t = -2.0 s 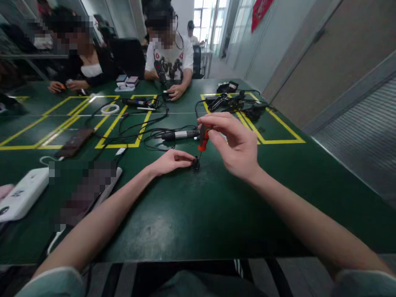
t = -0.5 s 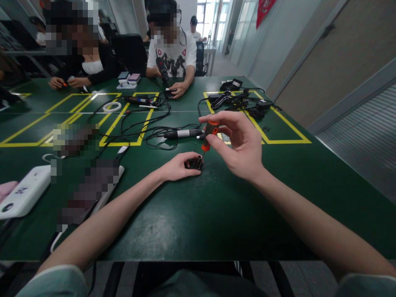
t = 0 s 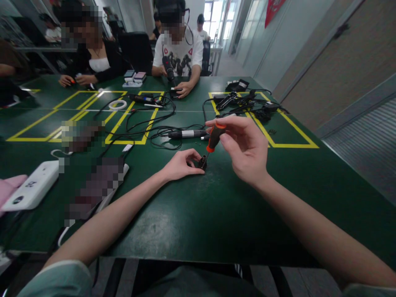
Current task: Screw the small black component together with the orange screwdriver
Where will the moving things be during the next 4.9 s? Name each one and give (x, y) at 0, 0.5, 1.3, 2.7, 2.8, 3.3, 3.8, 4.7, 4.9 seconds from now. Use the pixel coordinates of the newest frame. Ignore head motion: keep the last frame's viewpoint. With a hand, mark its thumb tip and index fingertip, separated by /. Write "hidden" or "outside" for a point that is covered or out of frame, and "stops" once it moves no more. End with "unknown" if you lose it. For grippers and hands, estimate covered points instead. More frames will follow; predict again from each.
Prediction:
left hand: (206, 174)/(200, 162) (206, 173)/(202, 159) (205, 175)/(207, 162) (204, 173)/(202, 166) (205, 173)/(202, 166) (201, 173)/(202, 165) (198, 162)/(201, 166) stops
right hand: (218, 137)/(214, 125) (211, 141)/(208, 127) (217, 134)/(208, 116) (206, 154)/(204, 151) (207, 156)/(203, 149) (202, 150)/(200, 148) stops

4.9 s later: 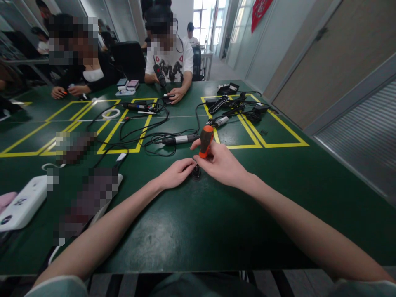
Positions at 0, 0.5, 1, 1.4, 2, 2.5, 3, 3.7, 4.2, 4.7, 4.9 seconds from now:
orange and black screwdriver: (205, 146) (202, 148) (206, 149) (205, 151) (206, 151) (203, 149) (203, 146) (204, 147) (213, 152) (204, 147) (206, 147)
left hand: (196, 165)/(197, 172) (188, 174)/(193, 176) (191, 172)/(195, 176) (191, 170)/(197, 175) (190, 172)/(193, 175) (196, 161)/(190, 174) (198, 164)/(190, 175) stops

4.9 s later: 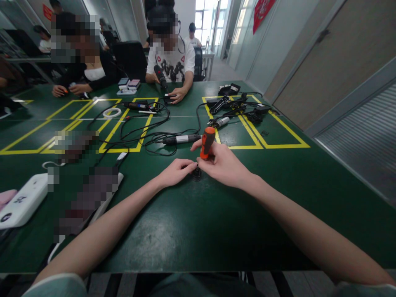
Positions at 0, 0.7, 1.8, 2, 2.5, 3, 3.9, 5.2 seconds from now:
orange and black screwdriver: (207, 147) (209, 147) (209, 147) (212, 152) (211, 149) (209, 149) (219, 150) (213, 149)
left hand: (198, 164)/(191, 175) (198, 164)/(190, 175) (198, 164)/(195, 175) (198, 164)/(196, 175) (198, 164)/(197, 174) (200, 165)/(199, 174) (201, 165)/(200, 170) (202, 165)/(203, 172)
right hand: (200, 161)/(191, 153) (192, 156)/(190, 147) (210, 144)/(201, 135) (209, 143)/(205, 141) (209, 138)/(204, 135) (210, 139)/(207, 133) (224, 128)/(217, 146) (222, 124)/(213, 144)

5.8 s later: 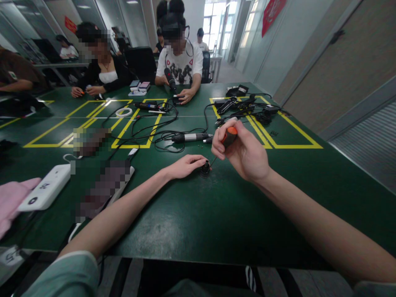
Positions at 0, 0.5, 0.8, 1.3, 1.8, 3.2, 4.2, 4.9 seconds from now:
left hand: (210, 161)/(211, 168) (210, 161)/(208, 166) (210, 162)/(211, 169) (209, 161)/(205, 165) (206, 163)/(206, 168) (201, 168)/(207, 169) (202, 168)/(207, 170) (201, 172)/(207, 171)
right hand: (236, 114)/(226, 139) (235, 117)/(225, 137) (236, 115)/(230, 130) (242, 117)/(232, 134) (243, 118)/(226, 139) (237, 121)/(226, 140) (237, 122)/(222, 143) (237, 117)/(226, 137)

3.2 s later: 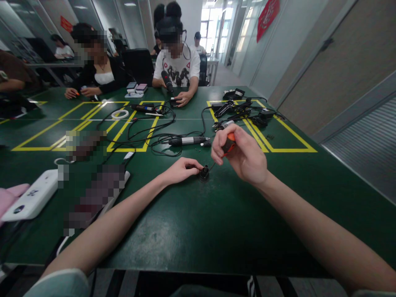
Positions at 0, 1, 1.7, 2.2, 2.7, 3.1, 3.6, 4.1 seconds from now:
orange and black screwdriver: (226, 147) (223, 151) (224, 145) (224, 146) (231, 149) (222, 139) (227, 150) (220, 154)
left hand: (199, 173)/(205, 173) (199, 173)/(204, 174) (199, 177)/(204, 175) (205, 184)/(203, 176) (207, 188)/(204, 179) stops
right hand: (234, 128)/(223, 146) (234, 129)/(219, 149) (235, 123)/(223, 143) (234, 125)/(219, 148) (234, 126)/(229, 150) (224, 117)/(223, 141) (207, 143)/(218, 148) (207, 164)/(208, 162)

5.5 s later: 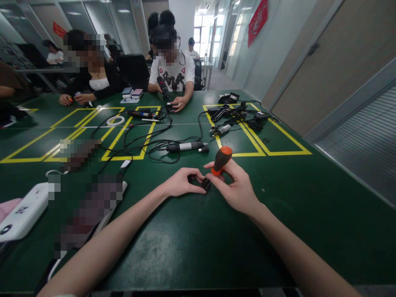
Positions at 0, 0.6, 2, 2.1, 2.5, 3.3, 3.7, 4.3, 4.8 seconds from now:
orange and black screwdriver: (219, 164) (220, 163) (221, 162) (224, 161) (229, 162) (220, 165) (224, 166) (223, 161) (224, 160)
right hand: (208, 173)/(204, 170) (207, 174)/(208, 170) (212, 174)/(209, 167) (214, 173)/(208, 165) (213, 173)/(213, 165) (210, 176)/(213, 166) (211, 178)/(214, 168) (211, 174)/(210, 168) (214, 171)/(214, 160)

